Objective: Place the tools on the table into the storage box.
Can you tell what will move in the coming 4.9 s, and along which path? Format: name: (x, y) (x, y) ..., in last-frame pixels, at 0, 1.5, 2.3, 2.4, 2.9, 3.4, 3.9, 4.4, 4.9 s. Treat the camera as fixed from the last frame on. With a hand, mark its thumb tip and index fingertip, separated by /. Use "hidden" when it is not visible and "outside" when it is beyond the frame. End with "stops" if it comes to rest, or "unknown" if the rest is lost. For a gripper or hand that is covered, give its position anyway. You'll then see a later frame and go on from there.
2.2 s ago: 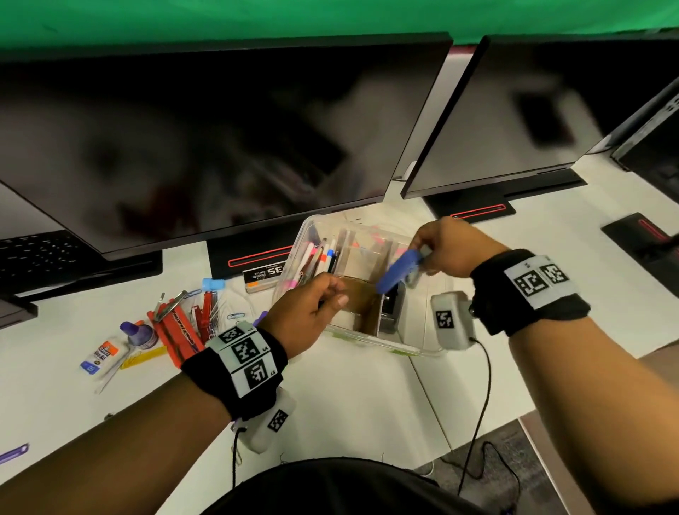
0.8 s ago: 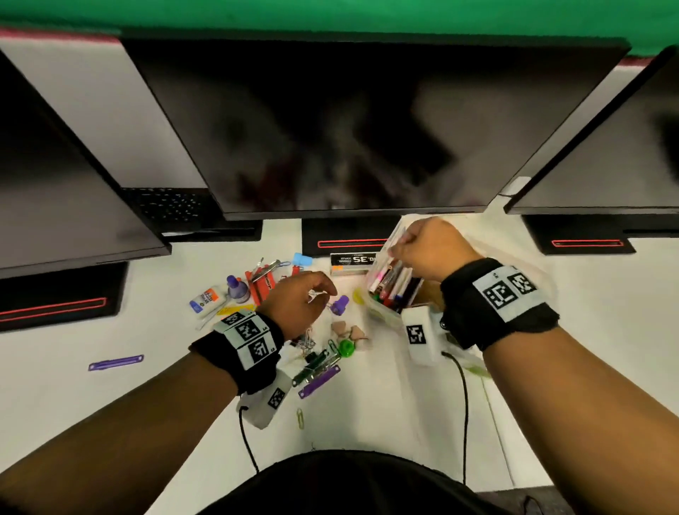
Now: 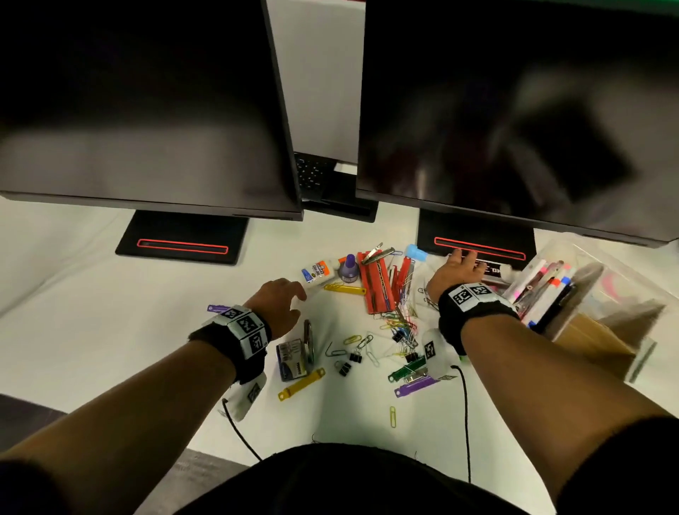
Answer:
red stapler: (377, 284) (378, 295) (433, 294) (446, 289) (651, 328) outside outside outside outside
black No. 35 staple box: (490, 271) (418, 304) (472, 301) (474, 295) outside outside outside outside outside
left hand: (297, 310)/(303, 297) (377, 298)/(388, 261) (413, 307)/(435, 270) (436, 298)/(452, 261) (653, 344)/outside outside (678, 380)/outside outside outside
right hand: (430, 286)/(460, 252) (439, 319)/(440, 290) (490, 308)/(486, 292) (513, 293)/(502, 288) outside outside outside outside (669, 421)/(663, 410)

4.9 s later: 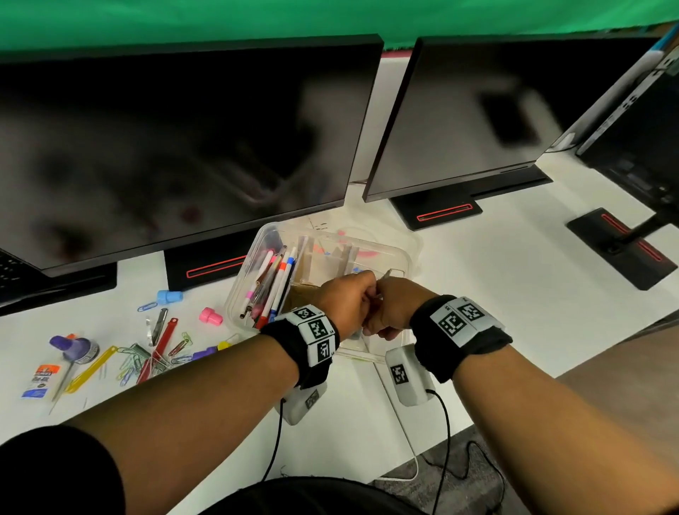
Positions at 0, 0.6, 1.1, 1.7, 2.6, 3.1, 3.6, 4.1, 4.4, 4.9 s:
white glue bottle with orange cap: (42, 381) (42, 381) (42, 381) (42, 381) (40, 379) (39, 378) (76, 347) (117, 314) (248, 292) (377, 327)
purple ink bottle: (76, 348) (76, 348) (76, 348) (76, 348) (87, 361) (94, 367) (126, 359) (192, 335) (311, 297) (396, 312)
left hand: (368, 298)/(373, 295) (280, 289)/(272, 249) (245, 298)/(251, 269) (160, 358)/(175, 342) (54, 369)/(77, 352) (8, 389)/(17, 375) (66, 374)/(67, 338) (127, 334)/(124, 281) (268, 305)/(262, 250) (376, 317)/(382, 309)
right hand: (367, 332)/(368, 325) (362, 329)/(384, 308) (379, 320)/(386, 280) (266, 298)/(281, 292) (180, 392)/(184, 353) (73, 369)/(64, 355) (118, 349)/(116, 347) (182, 324)/(179, 315) (307, 291)/(305, 284) (401, 306)/(400, 302)

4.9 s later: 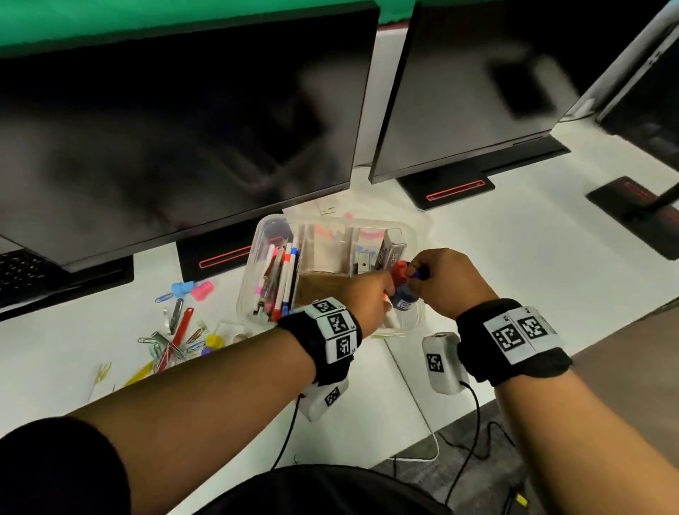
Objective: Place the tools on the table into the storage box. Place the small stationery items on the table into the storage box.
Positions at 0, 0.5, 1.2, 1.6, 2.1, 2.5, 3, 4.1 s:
purple ink bottle: (407, 291) (403, 312) hidden hidden hidden hidden hidden (338, 324)
small blue and yellow staple box: (77, 482) (77, 482) (77, 482) (77, 482) (77, 482) (77, 482) (77, 482) (192, 324)
green stamp: (254, 365) (254, 365) (254, 365) (254, 365) (254, 365) (254, 365) (219, 360) (180, 385)
left hand: (387, 297)/(392, 289) (387, 300)/(391, 298) (300, 285)/(299, 269) (291, 291)/(291, 276) (151, 348)/(169, 342) (83, 429)/(104, 414) (29, 456)/(47, 433) (199, 347)/(181, 303)
right hand: (412, 284)/(411, 280) (406, 307)/(404, 301) (368, 310)/(368, 305) (362, 306)/(368, 312) (229, 317)/(231, 327) (250, 355)/(239, 336) (216, 365)/(214, 348) (200, 331)/(196, 329)

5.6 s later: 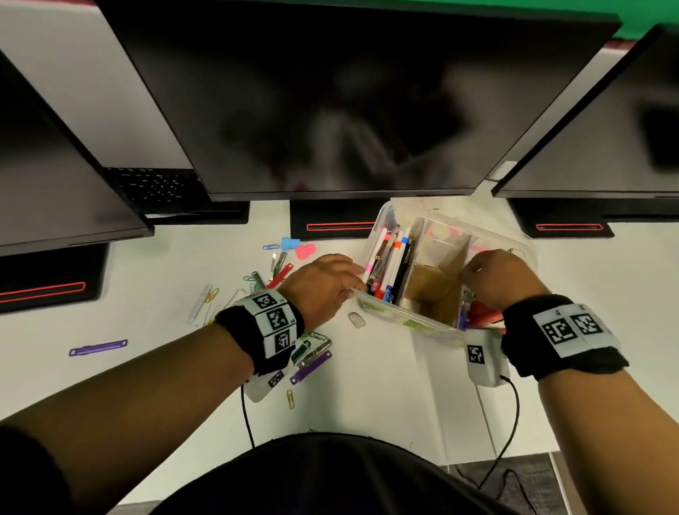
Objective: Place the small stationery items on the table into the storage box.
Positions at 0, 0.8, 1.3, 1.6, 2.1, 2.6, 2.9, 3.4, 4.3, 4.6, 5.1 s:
green stamp: hidden (302, 328) hidden hidden hidden (412, 280) (427, 304) (421, 304) (412, 304) stops
purple stamp: (289, 306) (289, 306) hidden hidden hidden hidden (384, 276) (424, 303) stops
yellow stamp: (308, 292) (308, 292) (308, 292) (308, 292) (308, 292) (308, 292) (308, 292) (308, 292) (315, 298) (312, 297) (239, 309)
tan eraser piece: hidden hidden hidden hidden hidden (413, 260) (420, 290) hidden hidden hidden hidden
tan eraser piece: (312, 312) (312, 312) (312, 312) (303, 310) (334, 301) (372, 289) (399, 281) hidden hidden hidden hidden
left hand: (355, 285)/(369, 280) (227, 322)/(242, 317) (279, 307)/(299, 286) (289, 309)/(302, 290) (298, 310)/(301, 305) (321, 284)/(322, 274) (401, 277)/(404, 267) (422, 296)/(444, 282) (316, 324)/(326, 307) (306, 316)/(320, 304) (231, 312)/(246, 304)
right hand: (463, 275)/(467, 283) (299, 335)/(289, 322) (313, 290)/(320, 285) (316, 292)/(320, 293) (319, 309)/(326, 309) (412, 264)/(416, 256) (437, 287)/(436, 281) (461, 303)/(453, 294) (451, 300)/(446, 296) (370, 319)/(356, 321) (336, 321)/(324, 307)

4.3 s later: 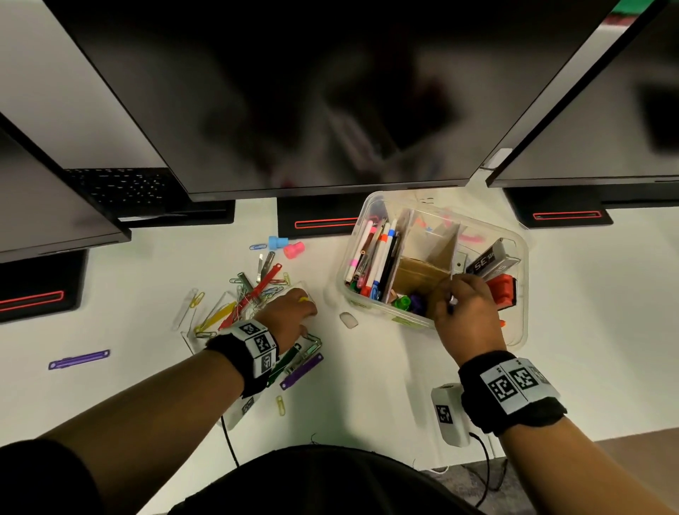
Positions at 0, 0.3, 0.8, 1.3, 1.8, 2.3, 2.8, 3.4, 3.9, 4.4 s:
yellow stamp: (304, 299) (302, 299) (231, 315) (195, 328) (236, 281) (370, 263) (416, 293) stops
pink stamp: (293, 250) (293, 250) (293, 250) (288, 256) (282, 264) (420, 293) (397, 302) stops
light blue stamp: (278, 242) (278, 242) (278, 242) (278, 242) (278, 242) (278, 242) (278, 242) (300, 231) (325, 219) hidden
left hand: (306, 326)/(316, 308) (294, 319)/(309, 305) (215, 318)/(231, 309) (172, 330)/(192, 320) (214, 295)/(229, 287) (359, 276)/(375, 267) (405, 276)/(416, 267) (282, 268)/(285, 254) (323, 231)/(324, 230) (356, 277)/(364, 260)
right hand: (443, 298)/(439, 294) (358, 324)/(344, 325) (326, 323)/(313, 308) (286, 259)/(288, 241) (276, 270)/(273, 249) (415, 298)/(407, 285) (425, 317)/(431, 313) (423, 321)/(430, 326) stops

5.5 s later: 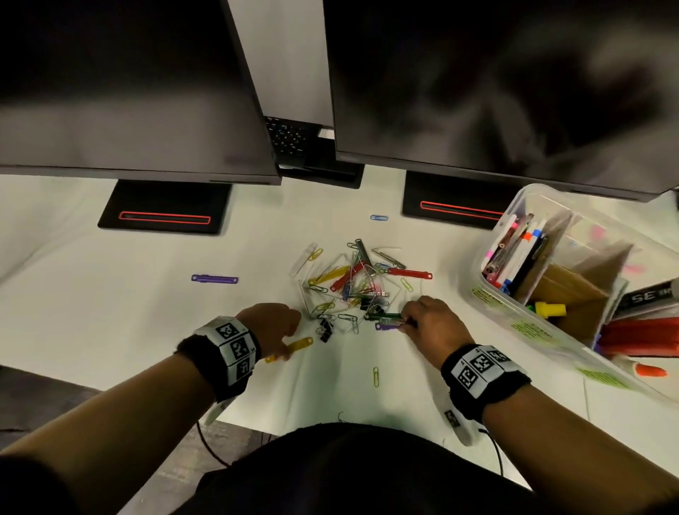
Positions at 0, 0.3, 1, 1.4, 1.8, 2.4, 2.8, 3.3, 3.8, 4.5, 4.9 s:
yellow paper fastener: (291, 348) (308, 323) (221, 268) (234, 272) hidden hidden hidden (399, 195) (601, 205) (596, 237) (593, 255)
purple paper fastener: (214, 278) (214, 278) (214, 278) (237, 283) (297, 286) (310, 283) (319, 280) (439, 250) (599, 210) hidden hidden
bunch of purple, green and silver paper fasteners: (389, 321) (396, 314) (391, 310) (390, 311) (397, 302) (413, 263) (409, 271) (460, 246) (614, 242) (585, 267) hidden
red paper fastener: (410, 273) (410, 273) (410, 273) (410, 273) (410, 273) (402, 269) (402, 272) (439, 234) (595, 246) hidden hidden
left hand: (289, 355)/(290, 331) (302, 318)/(307, 314) (207, 274)/(221, 262) (233, 280)/(230, 280) (291, 284)/(295, 279) (300, 300)/(320, 289) (320, 282)/(322, 275) (398, 203)/(399, 212) (596, 211)/(574, 220) (579, 219)/(600, 223) (380, 227)/(386, 227)
right hand: (400, 325)/(403, 320) (408, 318)/(412, 314) (395, 318)/(399, 296) (394, 314)/(402, 306) (412, 307)/(404, 300) (418, 273)/(422, 267) (405, 274)/(416, 277) (436, 251)/(435, 258) (601, 262)/(602, 267) (606, 250)/(614, 260) (435, 245)/(429, 253)

